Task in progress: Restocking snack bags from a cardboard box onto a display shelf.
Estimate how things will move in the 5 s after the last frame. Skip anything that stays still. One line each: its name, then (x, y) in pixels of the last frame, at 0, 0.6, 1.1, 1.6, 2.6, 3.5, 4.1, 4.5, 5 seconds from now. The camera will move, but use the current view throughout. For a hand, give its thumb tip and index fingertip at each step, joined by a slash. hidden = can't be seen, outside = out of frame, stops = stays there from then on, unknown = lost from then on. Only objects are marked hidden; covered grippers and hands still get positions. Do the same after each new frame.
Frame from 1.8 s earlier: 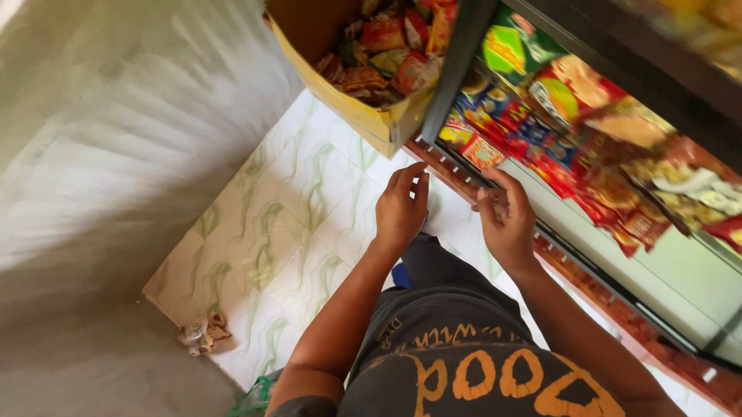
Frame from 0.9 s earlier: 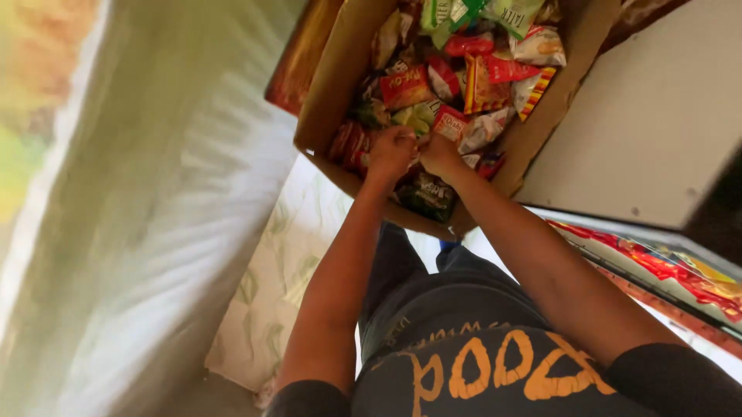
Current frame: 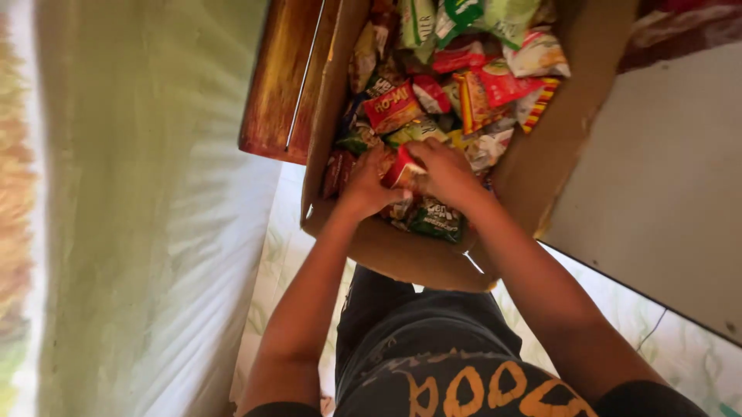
red Oishi prawn crackers bag: (402, 169) (518, 340) (578, 393) outside outside outside outside outside outside
left hand: (408, 189)/(383, 143) (519, 360)/(510, 311) (581, 389)/(572, 360) outside/(551, 407) outside/(651, 414) outside outside outside outside
right hand: (415, 178)/(416, 145) (539, 315)/(535, 293) (611, 378)/(602, 360) outside/(591, 404) outside outside outside outside outside

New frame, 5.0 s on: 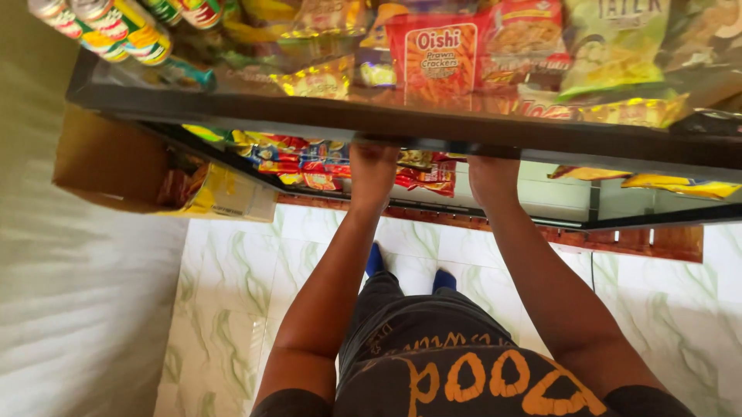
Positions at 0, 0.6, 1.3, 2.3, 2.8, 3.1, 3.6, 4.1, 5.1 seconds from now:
red Oishi prawn crackers bag: (439, 60) (548, 13) outside outside hidden hidden hidden hidden hidden
green Tater Thins bag: (185, 156) (185, 156) (185, 156) (185, 156) (185, 156) (185, 156) (223, 161) (218, 164) (128, 198)
left hand: (397, 137)/(392, 137) (491, 88)/(481, 54) (483, 53)/(467, 39) (375, 157)/(378, 149) (227, 198)/(241, 191) (100, 188)/(113, 179) (203, 164)/(204, 160) (203, 161)/(212, 173) (71, 207)/(105, 213)
right hand: (464, 144)/(475, 126) (576, 96)/(599, 52) (553, 60)/(569, 49) (437, 144)/(442, 131) (278, 200)/(272, 191) (163, 195)/(159, 190) (227, 168)/(227, 161) (206, 170)/(209, 166) (122, 209)/(138, 199)

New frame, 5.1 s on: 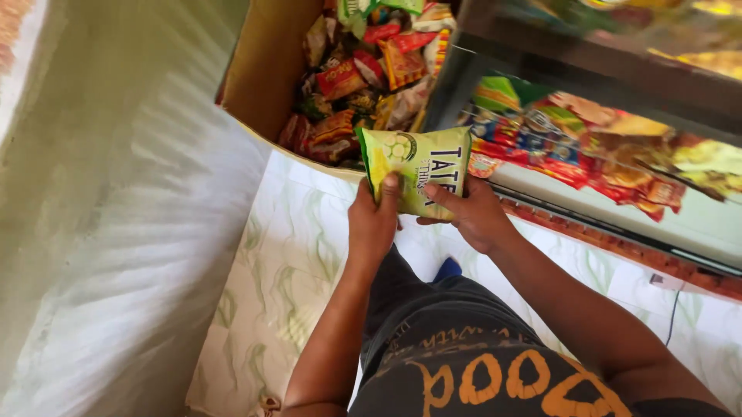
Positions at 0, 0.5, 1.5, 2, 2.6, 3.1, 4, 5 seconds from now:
green Tater Thins bag: (415, 171) (523, 222) (583, 259) (599, 262) (630, 246) (687, 235) outside outside
left hand: (394, 175)/(392, 182) (502, 229)/(488, 215) (612, 216)/(581, 212) (637, 191)/(586, 199) (610, 176)/(596, 151) (667, 248)/(659, 207) outside outside
right hand: (433, 187)/(427, 175) (543, 234)/(530, 215) (634, 263)/(616, 241) (643, 267)/(627, 247) (695, 272)/(677, 252) (705, 284)/(709, 263) outside outside

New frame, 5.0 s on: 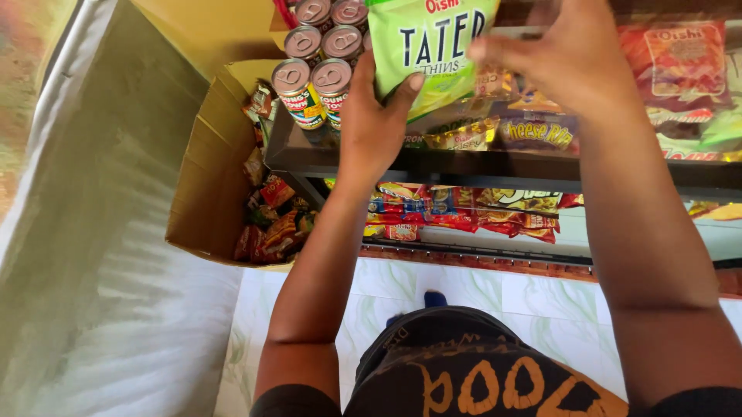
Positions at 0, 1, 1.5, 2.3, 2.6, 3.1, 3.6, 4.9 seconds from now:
green Tater Thins bag: (431, 49) (422, 59) (432, 67) stops
brown Chicharron ni Mang Juan bag: hidden hidden hidden hidden hidden (268, 227) (258, 205) (473, 133)
left hand: (421, 74)/(401, 43) (380, 110)/(342, 67) (345, 135)/(306, 108) (253, 219)/(255, 214) (264, 238)/(265, 235) (209, 243)/(198, 233) (216, 224)/(215, 200) (436, 157)/(402, 93)
right hand: (473, 63)/outside (428, 114)/(437, 58) (486, 105)/(508, 73) (287, 233)/(284, 225) (296, 283)/(306, 267) (288, 233)/(286, 231) (293, 205)/(276, 209) (471, 163)/(493, 128)

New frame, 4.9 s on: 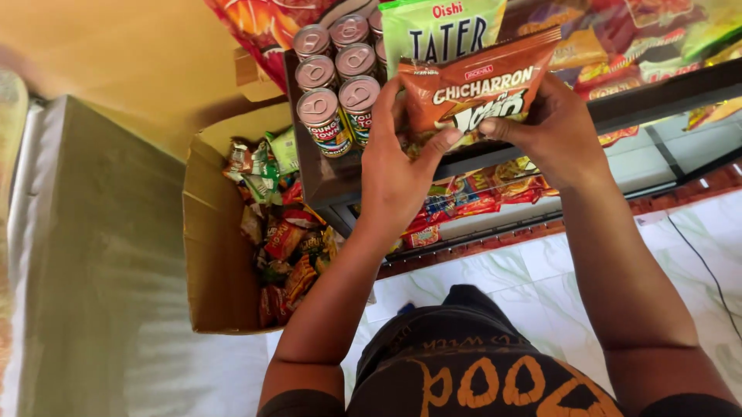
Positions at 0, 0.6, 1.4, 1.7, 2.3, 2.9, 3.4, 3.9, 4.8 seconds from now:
brown Chicharron ni Mang Juan bag: (478, 98) (436, 122) (362, 129) stops
Young's Town sardine can: (326, 123) (326, 123) (219, 129) outside (376, 21) (369, 34) (352, 37) (334, 39) (334, 39)
Young's Town sardine can: (363, 108) (363, 108) (363, 108) (337, 120) (289, 145) (295, 140) (337, 2) (421, 25) (367, 22)
left hand: (453, 131)/(401, 83) (356, 150)/(286, 109) (267, 148)/(195, 121) (362, 9)/outside (302, 182)/(261, 127) (321, 161)/(273, 123) (351, 28)/outside (390, 176)/(305, 79) (380, 175)/(261, 156)
right hand: (485, 127)/(494, 88) (447, 149)/(457, 107) (404, 129)/(440, 48) (371, 24)/outside (401, 54)/(372, 9) (400, 67)/(370, 28) (382, 62)/outside (424, 65)/(414, 6) (400, 72)/(378, 15)

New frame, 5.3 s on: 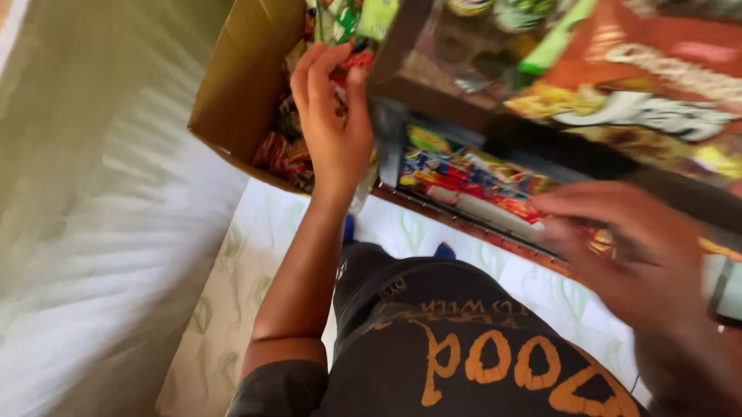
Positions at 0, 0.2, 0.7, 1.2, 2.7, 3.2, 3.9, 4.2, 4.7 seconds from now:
brown Chicharron ni Mang Juan bag: (643, 87) (643, 87) (643, 87) (643, 87) (643, 87) (723, 126) (692, 121) (649, 117) (558, 75)
yellow red-striped Oishi prawn crackers bag: (356, 162) (348, 162) (336, 161) (354, 176) (581, 25) (578, 22) (583, 18) outside outside
left hand: (350, 74)/(336, 48) (298, 83)/(290, 67) (328, 142)/(326, 142) (334, 160)/(345, 167) (554, 57)/outside (540, 51)/outside (541, 59)/outside (546, 50)/outside (482, 20)/outside
right hand: (567, 223)/(558, 198) (366, 190)/(356, 178) (364, 169)/(362, 171) (350, 172)/(351, 174) (617, 167)/(738, 147) (618, 147)/outside (613, 144)/outside (602, 147)/outside (542, 117)/(726, 83)

